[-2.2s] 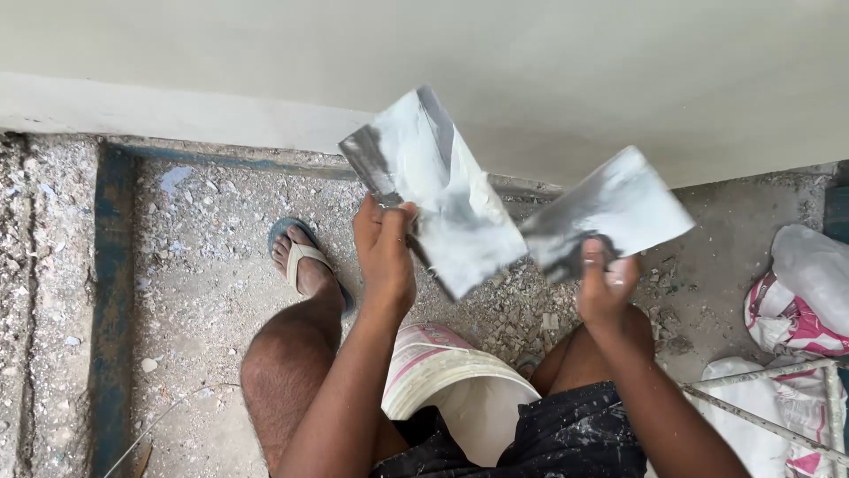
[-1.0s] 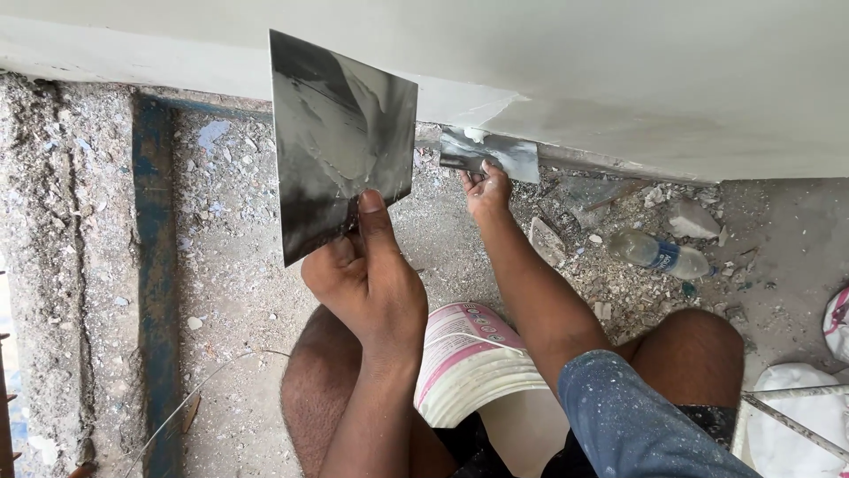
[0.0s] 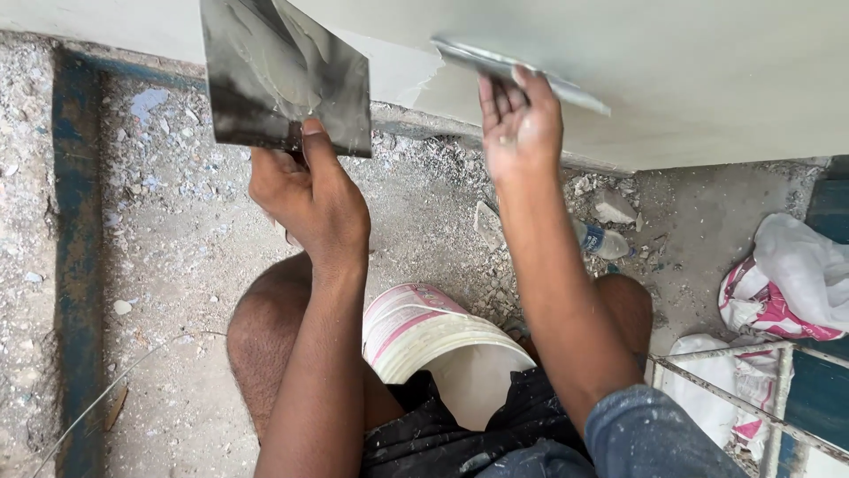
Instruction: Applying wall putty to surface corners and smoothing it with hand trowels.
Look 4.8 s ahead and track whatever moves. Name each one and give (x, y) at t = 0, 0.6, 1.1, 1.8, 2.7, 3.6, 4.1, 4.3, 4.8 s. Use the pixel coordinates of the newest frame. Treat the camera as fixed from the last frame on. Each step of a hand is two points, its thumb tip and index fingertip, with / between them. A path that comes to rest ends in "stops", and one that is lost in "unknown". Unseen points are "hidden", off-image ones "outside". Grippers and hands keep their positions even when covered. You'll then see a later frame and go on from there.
large steel putty blade: (285, 77) (471, 224) (351, 137) (362, 130) (444, 241) (311, 275) (310, 172) (294, 192) (271, 290)
small steel putty blade: (520, 76) (557, 244) (501, 142) (552, 110) (606, 365) (566, 195) (492, 136) (502, 135) (554, 145)
left hand: (311, 127)/(318, 158) (422, 189)/(437, 199) (296, 153)/(311, 138) (303, 154)/(317, 151) (393, 230)/(411, 220) (252, 285)/(262, 240) (248, 170)/(267, 153) (239, 187)/(254, 170) (229, 281)/(240, 265)
right hand: (518, 88)/(510, 82) (548, 239)/(551, 226) (502, 143)/(500, 146) (563, 105)/(555, 105) (609, 342)/(664, 337) (570, 201)/(565, 198) (505, 137)/(503, 137) (528, 143)/(521, 142) (566, 172)/(559, 150)

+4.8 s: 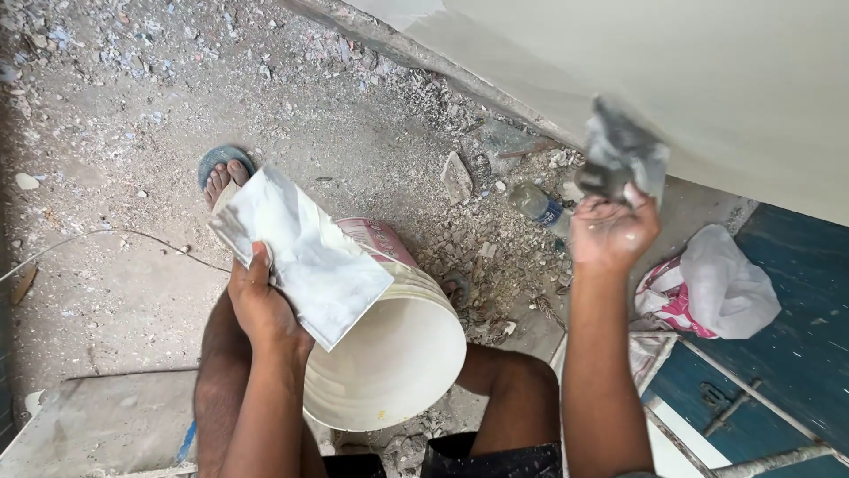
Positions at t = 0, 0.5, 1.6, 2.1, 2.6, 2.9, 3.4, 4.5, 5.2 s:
large steel putty blade: (301, 255) (317, 295) (382, 307) (412, 313) (353, 330) (342, 333) (336, 351) (295, 302) (294, 314)
small steel putty blade: (625, 153) (455, 63) (555, 241) (545, 275) (496, 284) (486, 288) (485, 231) (396, 329) hidden
white and pink plastic bucket: (383, 332) (383, 332) (383, 332) (383, 332) (419, 305) (409, 299) (406, 269) (368, 332) (368, 332)
left hand: (260, 242)/(266, 221) (274, 278)/(279, 267) (344, 297)/(357, 282) (375, 298)/(383, 285) (323, 324)/(334, 319) (315, 324)/(327, 325) (309, 344)/(326, 331) (263, 302)/(276, 298) (263, 310)/(276, 303)
right hand: (631, 186)/(627, 158) (469, 75)/(465, 71) (544, 266)/(560, 245) (549, 293)/(549, 285) (508, 287)/(501, 284) (499, 289)/(498, 293) (495, 235)/(494, 231) (397, 331)/(388, 297) (347, 324)/(331, 304)

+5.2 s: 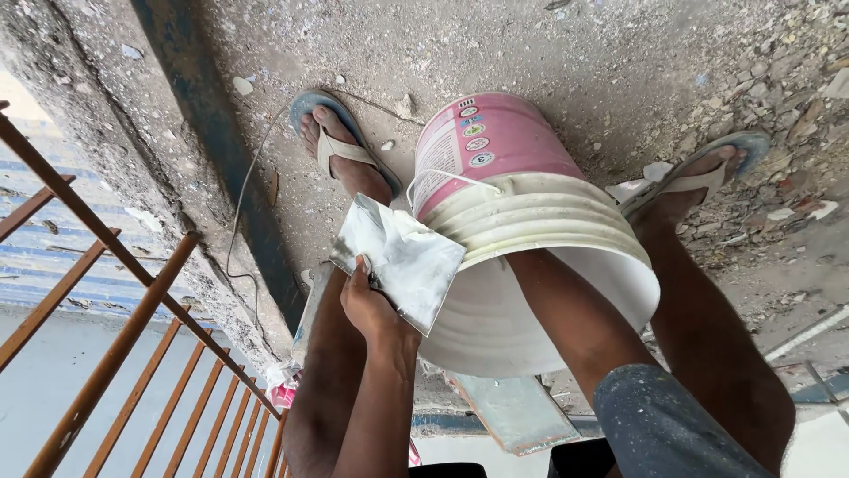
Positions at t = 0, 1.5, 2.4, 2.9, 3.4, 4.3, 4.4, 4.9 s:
large steel putty blade: (399, 262) (179, 365) outside outside outside outside outside (287, 438)
small steel putty blade: hidden (503, 320) (517, 279) (491, 303) (499, 286) (559, 274) outside outside
left hand: (360, 259)/(380, 243) (30, 343)/(127, 238) unknown
right hand: (493, 237)/(478, 207) (502, 341)/(416, 391) (526, 282)/(559, 256) (500, 307)/(556, 277) (506, 296)/(545, 277) (552, 304)/(614, 220) outside outside

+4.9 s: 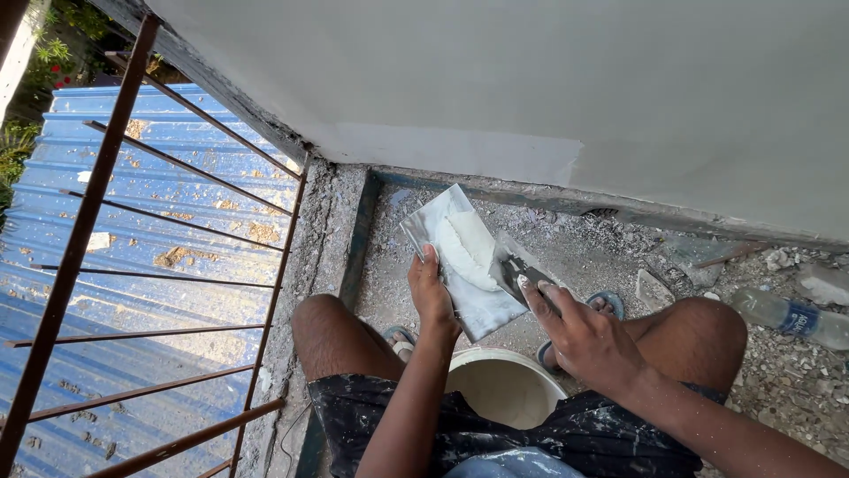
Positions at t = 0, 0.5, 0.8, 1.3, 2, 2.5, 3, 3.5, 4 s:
large steel putty blade: (464, 262) (456, 259) (501, 325) (477, 255) (476, 305) (480, 307) (479, 199) (482, 192) (412, 182)
small steel putty blade: (527, 276) (579, 259) (547, 320) (578, 297) (611, 299) (536, 285) (589, 225) (569, 197) (593, 202)
left hand: (426, 248)/(430, 242) (405, 242)/(428, 233) (468, 283)/(497, 284) (448, 276)/(457, 269) (431, 284)/(445, 273) (455, 286)/(474, 274) (461, 217)/(466, 212) (452, 206)/(489, 179) (378, 171)/(394, 167)
right hand: (561, 336)/(531, 284) (590, 278)/(590, 257) (562, 313)/(541, 287) (596, 304)/(602, 273) (591, 317)/(599, 308) (536, 292)/(533, 273) (618, 231)/(619, 221) (581, 200)/(580, 192) (589, 208)/(593, 209)

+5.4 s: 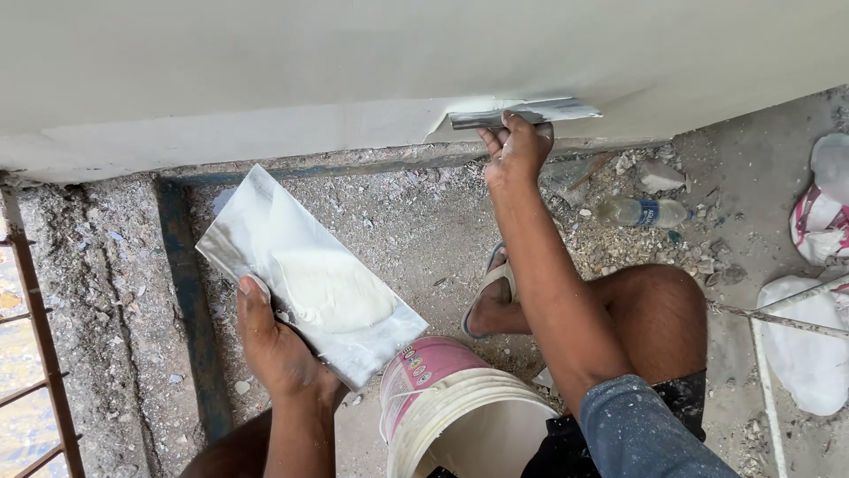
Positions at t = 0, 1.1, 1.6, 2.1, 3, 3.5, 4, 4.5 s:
large steel putty blade: (312, 276) (419, 309) (514, 317) (207, 269) (234, 262) (243, 255) (309, 280) (370, 300)
small steel putty blade: (523, 114) (492, 253) (517, 253) (484, 187) (421, 134) (455, 102) (476, 145) (435, 267)
left hand: (241, 280)/(266, 253) (358, 302)/(391, 276) (468, 337)/(498, 302) (165, 301)/(154, 274) (168, 274)/(193, 254) (181, 273)/(202, 250) (243, 284)/(271, 257) (311, 296)/(339, 276)
right hand: (507, 113)/(523, 112) (499, 262)/(506, 234) (529, 245)/(513, 243) (483, 201)/(480, 195) (416, 137)/(423, 133) (445, 101)/(452, 97) (466, 188)/(481, 179) (431, 275)/(431, 245)

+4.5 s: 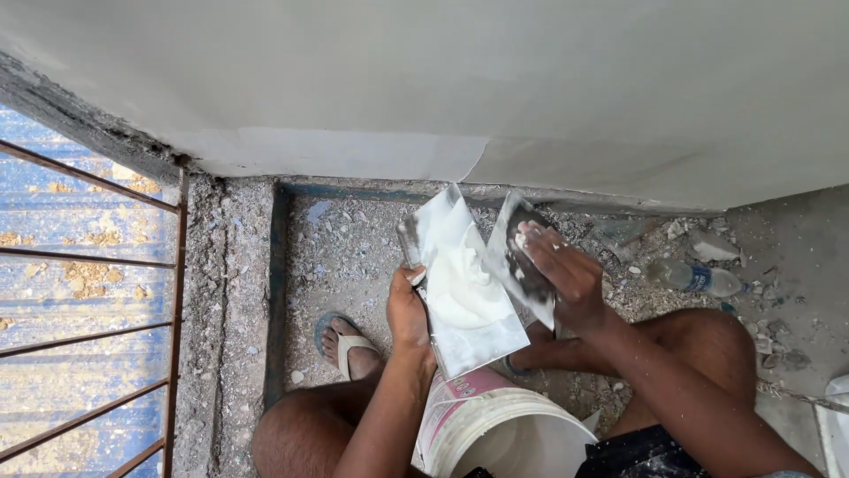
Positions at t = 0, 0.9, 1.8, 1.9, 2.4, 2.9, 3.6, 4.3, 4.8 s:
large steel putty blade: (462, 281) (407, 209) (338, 239) (339, 240) (351, 236) (455, 280) (347, 232) (340, 213) (328, 221)
small steel putty blade: (525, 258) (567, 207) (474, 170) (480, 167) (516, 138) (581, 357) (564, 204) (587, 161) (627, 171)
left hand: (418, 268)/(439, 258) (397, 240)/(403, 220) (298, 244)/(304, 237) (298, 244)/(309, 231) (308, 241)/(319, 223) (406, 269)/(430, 258) (313, 245)/(313, 241) (298, 229)/(313, 203) (285, 237)/(301, 217)
right hand: (521, 264)/(526, 239) (569, 221)/(568, 223) (466, 172)/(473, 169) (469, 170)/(482, 165) (498, 138)/(509, 134) (555, 343)/(545, 314) (560, 209)/(560, 209) (594, 158)/(589, 158) (619, 192)/(624, 186)

